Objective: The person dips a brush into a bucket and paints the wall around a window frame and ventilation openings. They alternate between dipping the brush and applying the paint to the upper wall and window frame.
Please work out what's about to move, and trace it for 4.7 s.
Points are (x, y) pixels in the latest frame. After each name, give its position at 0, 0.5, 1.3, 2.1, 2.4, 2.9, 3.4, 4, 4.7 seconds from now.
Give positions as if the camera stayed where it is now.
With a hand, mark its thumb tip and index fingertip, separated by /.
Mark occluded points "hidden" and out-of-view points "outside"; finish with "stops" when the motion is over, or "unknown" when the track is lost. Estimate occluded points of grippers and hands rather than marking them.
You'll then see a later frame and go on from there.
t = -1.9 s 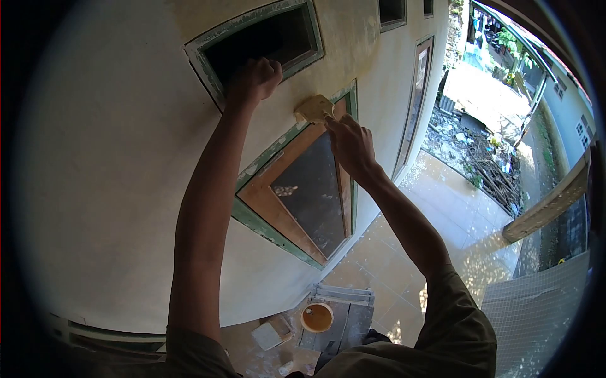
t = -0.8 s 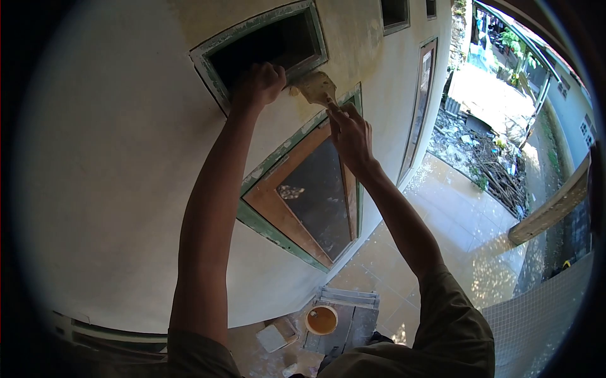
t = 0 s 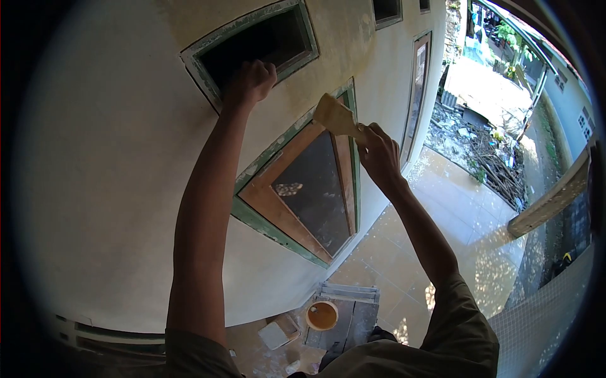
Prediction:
wide paintbrush: (343, 121) (319, 99) (305, 104) (298, 106) (307, 124) (332, 122) (321, 94) (331, 123) (312, 106)
right hand: (358, 140)/(358, 125) (334, 123)/(331, 104) (321, 127)/(317, 109) (315, 126)/(309, 113) (324, 141)/(318, 134) (349, 133)/(348, 130) (335, 105)/(333, 101) (347, 135)/(344, 133) (326, 118)/(325, 112)

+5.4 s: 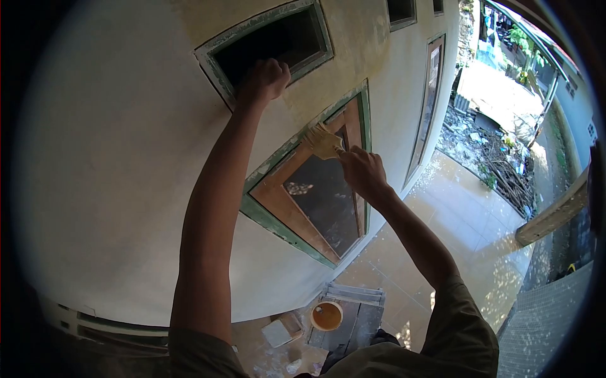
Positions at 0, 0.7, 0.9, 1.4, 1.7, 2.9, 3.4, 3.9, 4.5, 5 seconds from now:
wide paintbrush: (329, 146) (316, 113) (312, 95) (316, 109) (321, 127) (335, 103) (330, 104) (356, 91) (354, 142) (376, 282)
left hand: (281, 63)/(274, 73) (277, 61)/(271, 74) (278, 61)/(272, 71) (275, 61)/(272, 72) (276, 60)/(272, 74) (277, 62)/(271, 72) (276, 62)/(270, 71) (276, 62)/(270, 71) (278, 59)/(273, 68) (313, 262)/(314, 259)
right hand: (345, 159)/(341, 152) (331, 125)/(328, 118) (329, 112)/(325, 105) (334, 130)/(329, 118) (338, 144)/(332, 134) (354, 117)/(348, 111) (344, 122)/(342, 116) (371, 99)/(371, 96) (369, 156)/(367, 153) (381, 294)/(387, 291)

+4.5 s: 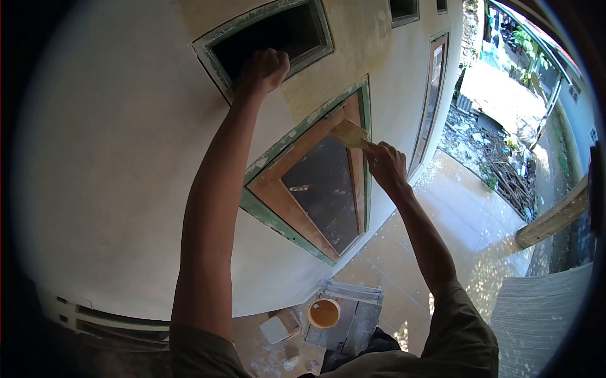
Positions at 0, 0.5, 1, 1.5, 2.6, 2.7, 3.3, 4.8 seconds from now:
wide paintbrush: (354, 137) (375, 280) (347, 295) (343, 303) (294, 304) (292, 303) (288, 293) (321, 304)
small orange paint bucket: (324, 313) (324, 313) (324, 313) (319, 315) (272, 321) (271, 319) (268, 324) (284, 323)
left hand: (278, 52)/(273, 61) (311, 258)/(312, 255) (319, 332)/(315, 335) (318, 316)/(323, 317) (255, 325)/(267, 304) (253, 322)/(266, 299) (247, 320)/(268, 290) (268, 316)/(285, 291)
right hand: (369, 151)/(367, 148) (379, 292)/(386, 290) (354, 308)/(358, 301) (351, 314)/(356, 306) (307, 299)/(307, 296) (302, 297)/(303, 294) (291, 294)/(291, 288) (343, 311)/(337, 304)

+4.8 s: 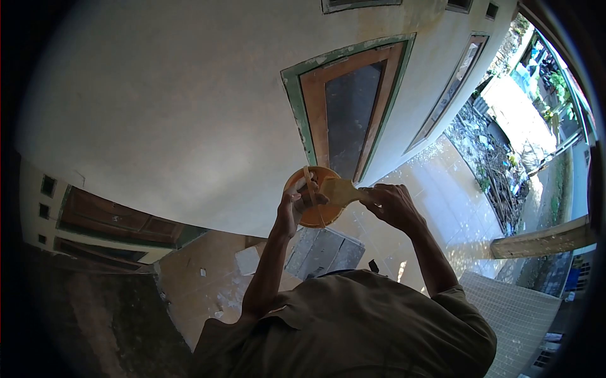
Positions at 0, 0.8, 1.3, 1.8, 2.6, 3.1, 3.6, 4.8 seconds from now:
wide paintbrush: (346, 193) (346, 207) (345, 214) (338, 224) (340, 228) (335, 208) (386, 102) (377, 34)
small orange paint bucket: (315, 197) (310, 202) (309, 209) (313, 222) (317, 239) stops
left hand: (296, 191)/(312, 175) (297, 203)/(309, 185) (301, 209)/(308, 199) (311, 224)/(316, 221) (318, 241)/(318, 240) (295, 198)/(296, 202) (346, 6)/(351, 4) outside
right hand: (365, 204)/(361, 195) (364, 215)/(363, 211) (355, 228)/(362, 226) (348, 235)/(354, 239) (347, 239)/(355, 243) (344, 223)/(352, 228) (394, 121)/(392, 127) (383, 50)/(385, 47)

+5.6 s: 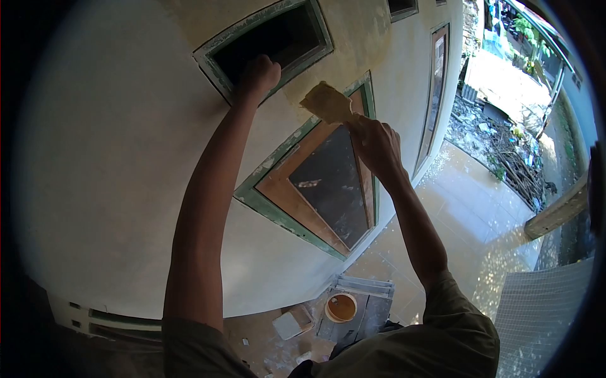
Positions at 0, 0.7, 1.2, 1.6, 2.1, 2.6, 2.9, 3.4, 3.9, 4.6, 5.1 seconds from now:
wide paintbrush: (334, 108) (339, 125) (338, 69) (354, 112) (339, 55) (360, 110) (350, 81) (377, 57) (387, 87) (386, 87) (325, 129)
left hand: (271, 65)/(264, 66) (272, 64)/(266, 65) (271, 65)/(266, 66) (271, 65)/(266, 66) (271, 65)/(266, 67) (271, 65)/(267, 66) (271, 65)/(266, 67) (271, 63)/(266, 66) (269, 60)/(263, 64) (276, 49)/(277, 44) (204, 150)/(203, 121)
right hand: (353, 125)/(355, 120) (353, 136)/(361, 140) (350, 87)/(352, 85) (363, 120)/(370, 123) (353, 68)/(360, 74) (370, 118)/(380, 120) (363, 93)/(374, 92) (389, 70)/(389, 71) (395, 91)/(404, 98) (395, 101)/(398, 105) (343, 152)/(345, 128)

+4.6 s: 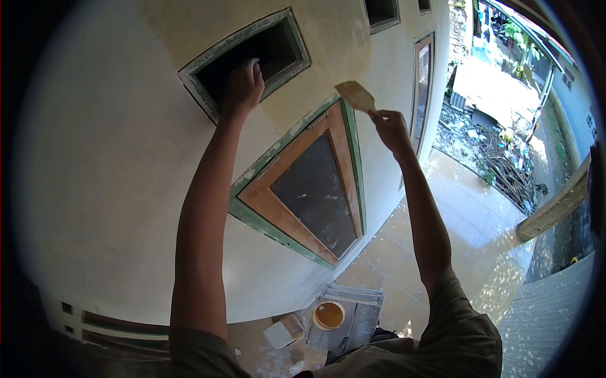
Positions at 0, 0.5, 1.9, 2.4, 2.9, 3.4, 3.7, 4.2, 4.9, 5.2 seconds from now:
wide paintbrush: (361, 99) (298, 142) (281, 119) (287, 123) (303, 136) (280, 105) (284, 110) (311, 132) (288, 118) (277, 123)
left hand: (255, 66)/(257, 61) (188, 162)/(187, 135) (189, 159)/(187, 131) (192, 158)/(190, 130) unknown
right hand: (369, 112)/(373, 116) (314, 163)/(317, 140) (297, 137)/(294, 123) (303, 135)/(300, 128) (319, 143)/(323, 140) (293, 115)/(295, 115) (298, 125)/(297, 117) (326, 140)/(329, 138) (307, 135)/(305, 123) (293, 146)/(291, 134)

